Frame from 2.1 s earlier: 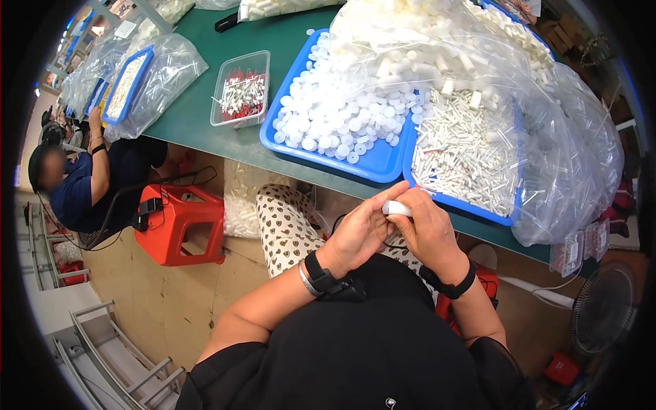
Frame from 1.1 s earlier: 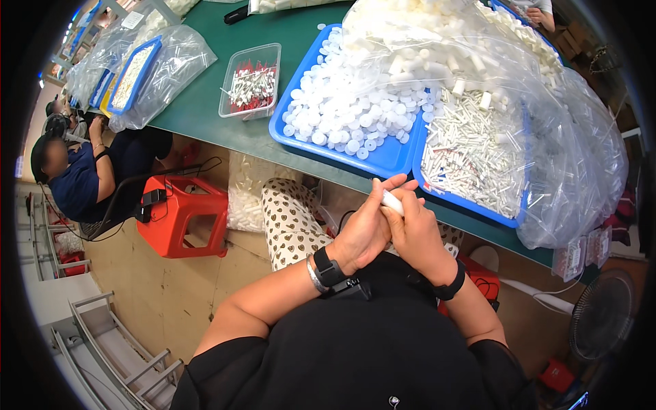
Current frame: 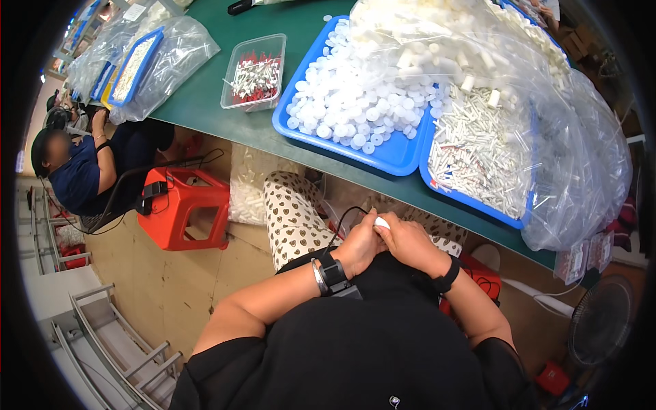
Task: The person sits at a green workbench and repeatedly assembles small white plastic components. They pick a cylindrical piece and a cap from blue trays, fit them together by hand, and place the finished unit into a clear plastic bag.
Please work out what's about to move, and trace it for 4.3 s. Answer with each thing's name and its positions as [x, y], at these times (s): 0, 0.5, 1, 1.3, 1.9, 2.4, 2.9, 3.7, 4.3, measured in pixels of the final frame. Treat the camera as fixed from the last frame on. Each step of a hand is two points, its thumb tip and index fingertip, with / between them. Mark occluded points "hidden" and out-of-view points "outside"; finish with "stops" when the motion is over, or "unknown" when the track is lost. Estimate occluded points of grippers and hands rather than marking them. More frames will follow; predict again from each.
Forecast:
translucent round cap: hidden hidden hidden hidden [408, 119] [416, 159] [420, 169] [414, 175] [407, 170]
thin white wired pin: hidden hidden hidden [477, 145] [490, 138] [438, 182] [437, 183] [427, 189] [427, 182]
left hand: [375, 209]/[395, 219] [383, 197]/[390, 203] [410, 140]/[420, 123] [410, 134]/[414, 125] [410, 121]/[403, 118] [405, 142]/[422, 147] [419, 162]/[426, 161] [406, 166]/[417, 168] [402, 163]/[413, 161]
right hand: [379, 228]/[385, 222] [422, 213]/[424, 211] [467, 155]/[467, 153] [476, 153]/[480, 146] [479, 141]/[486, 134] [443, 182]/[451, 175] [445, 186]/[451, 185] [451, 142]/[446, 133] [453, 154]/[451, 150]

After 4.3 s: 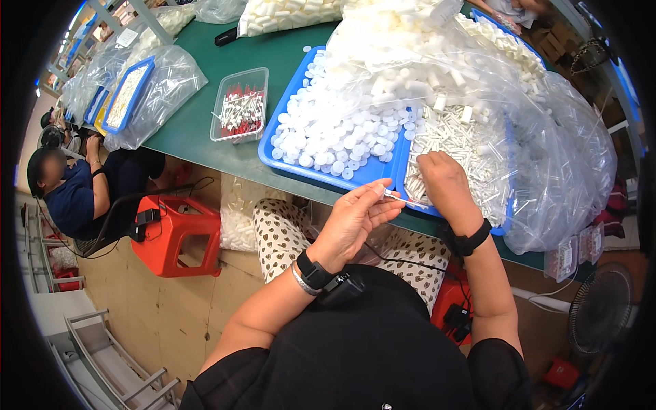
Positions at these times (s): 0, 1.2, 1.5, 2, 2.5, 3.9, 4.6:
translucent round cap: [384, 192] [393, 188] [394, 193] [389, 196] [384, 196] [394, 219] [381, 220]
thin white wired pin: [404, 201] [404, 192] [400, 196] [403, 210] [397, 208] [402, 228] [408, 241]
left hand: [378, 185]/[390, 182] [388, 186]/[396, 175] [391, 194]/[397, 181] [381, 190]/[394, 188] [376, 188]/[389, 187] [390, 214]/[401, 214] [392, 218]/[392, 221]
right hand: [429, 172]/[426, 168] [414, 192]/[413, 197] [408, 194]/[401, 213] [482, 152]/[480, 149] [486, 149]/[484, 146] [404, 229]/[404, 225] [495, 186]/[489, 176]

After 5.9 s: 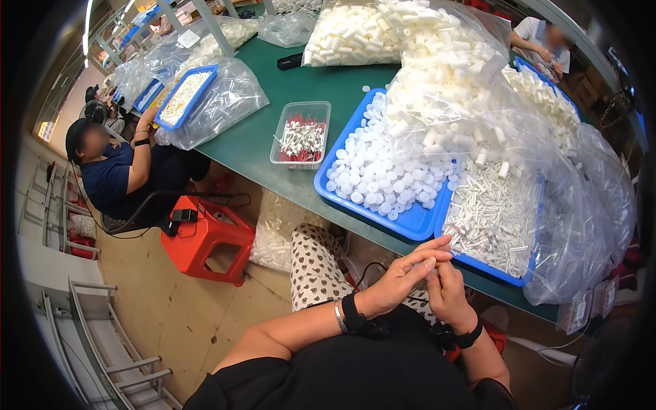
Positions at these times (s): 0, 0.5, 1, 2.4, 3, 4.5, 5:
white cylinder: hidden [423, 265] [420, 261] [411, 263] [404, 271] hidden hidden
thin white wired pin: hidden hidden hidden hidden hidden [480, 228] [466, 236]
left hand: [430, 260]/[448, 252] [421, 252]/[443, 242] [414, 241]/[437, 239] [400, 246]/[421, 246] [399, 255]/[420, 253] [424, 206]/[427, 201] [426, 206]/[424, 196]
right hand: [423, 272]/[425, 263] [424, 269]/[427, 260] [419, 268]/[423, 256] [407, 271]/[414, 257] [401, 277]/[406, 267] [481, 231]/[486, 227] [467, 242]/[472, 241]

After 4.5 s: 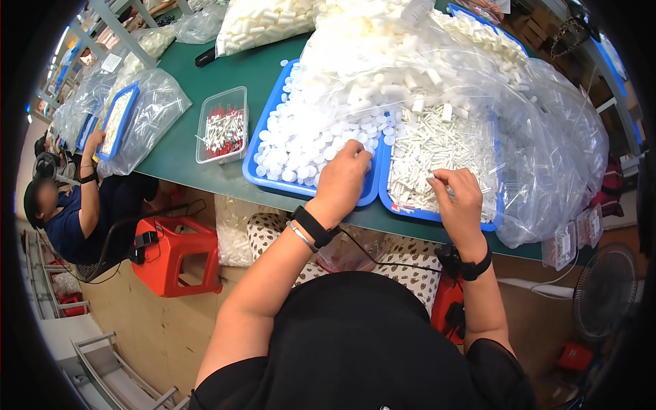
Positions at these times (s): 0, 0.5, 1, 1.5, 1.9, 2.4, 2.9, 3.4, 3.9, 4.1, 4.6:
translucent round cap: hidden [361, 161] [367, 202] [368, 207] [370, 207] [383, 218] [370, 211] [365, 206] [356, 199] [355, 199] [373, 205]
thin white wired pin: [432, 178] [416, 190] [390, 215] [392, 215] [392, 218] [388, 218] [385, 220] [381, 215] [376, 206] [375, 205] [381, 211]
left hand: [365, 168]/[367, 162] [366, 167]/[361, 157] [357, 195]/[373, 192] [360, 201]/[374, 195] [364, 203]/[376, 198] [377, 216]/[392, 214] [360, 206]/[374, 203] [355, 201]/[368, 198] [347, 194]/[361, 191] [347, 195]/[361, 191] [367, 205]/[377, 194]
right hand: [433, 182]/[437, 177] [419, 197]/[424, 194] [400, 219]/[404, 215] [401, 218]/[405, 216] [400, 222]/[406, 221] [389, 222]/[388, 225] [422, 172]/[424, 170] [417, 185]/[419, 182] [404, 219]/[406, 214] [403, 217]/[406, 214] [390, 210]/[385, 224]

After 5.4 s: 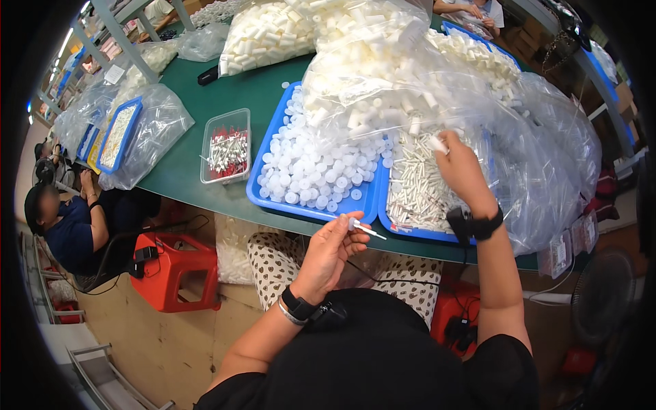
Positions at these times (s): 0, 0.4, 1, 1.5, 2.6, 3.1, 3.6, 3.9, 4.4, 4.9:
translucent round cap: [353, 222] [368, 232] [375, 246] [359, 247] hidden hidden hidden hidden hidden hidden
thin white wired pin: [369, 232] [383, 244] [386, 253] [388, 261] hidden hidden hidden hidden hidden hidden
white cylinder: [439, 145] [392, 234] [383, 257] [376, 254] [374, 257] [370, 247] [359, 247] [360, 251] [350, 259] [352, 272]
left hand: [340, 217]/[360, 215] [360, 225]/[376, 225] [372, 243]/[381, 240] [372, 246]/[372, 243] [385, 264]/[393, 236] [361, 234]/[381, 222] [348, 229]/[373, 220] [343, 233]/[374, 224] [340, 240]/[367, 235] [336, 251]/[365, 249]
right hand: [435, 152]/[435, 147] [390, 242]/[390, 232] [387, 253]/[389, 250] [477, 210]/[471, 194] [381, 262]/[380, 251] [373, 252]/[374, 237] [359, 254]/[362, 240] [358, 256]/[359, 242] [358, 252]/[353, 265] [358, 258]/[351, 278]

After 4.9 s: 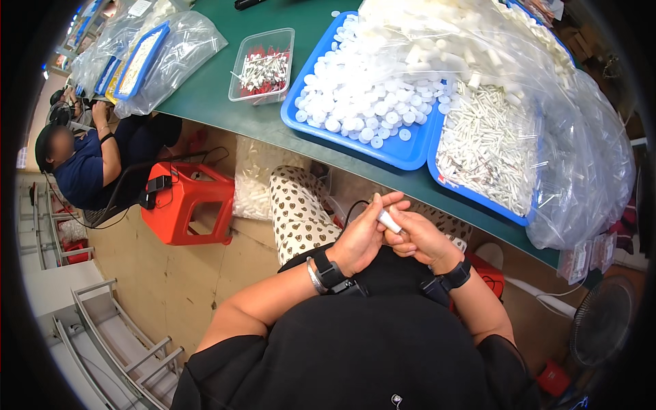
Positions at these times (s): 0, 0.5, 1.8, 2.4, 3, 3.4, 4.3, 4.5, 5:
translucent round cap: hidden hidden [422, 160] [420, 171] [417, 174] [417, 173] [417, 172] stops
thin white wired pin: hidden hidden [450, 178] [441, 184] [441, 185] [440, 187] [433, 192] stops
left hand: [373, 193]/[402, 199] [364, 201]/[379, 210] [415, 152]/[427, 154] [414, 168]/[423, 166] [412, 169]/[424, 168] [411, 166]/[423, 168] [412, 165]/[422, 169] [405, 160]/[419, 168] [400, 158]/[420, 175]
right hand: [394, 206]/[382, 227] [393, 213]/[400, 204] [458, 182]/[464, 178] [450, 191]/[455, 184] [447, 192]/[453, 190] [448, 193]/[453, 191] [437, 198]/[445, 199] stops

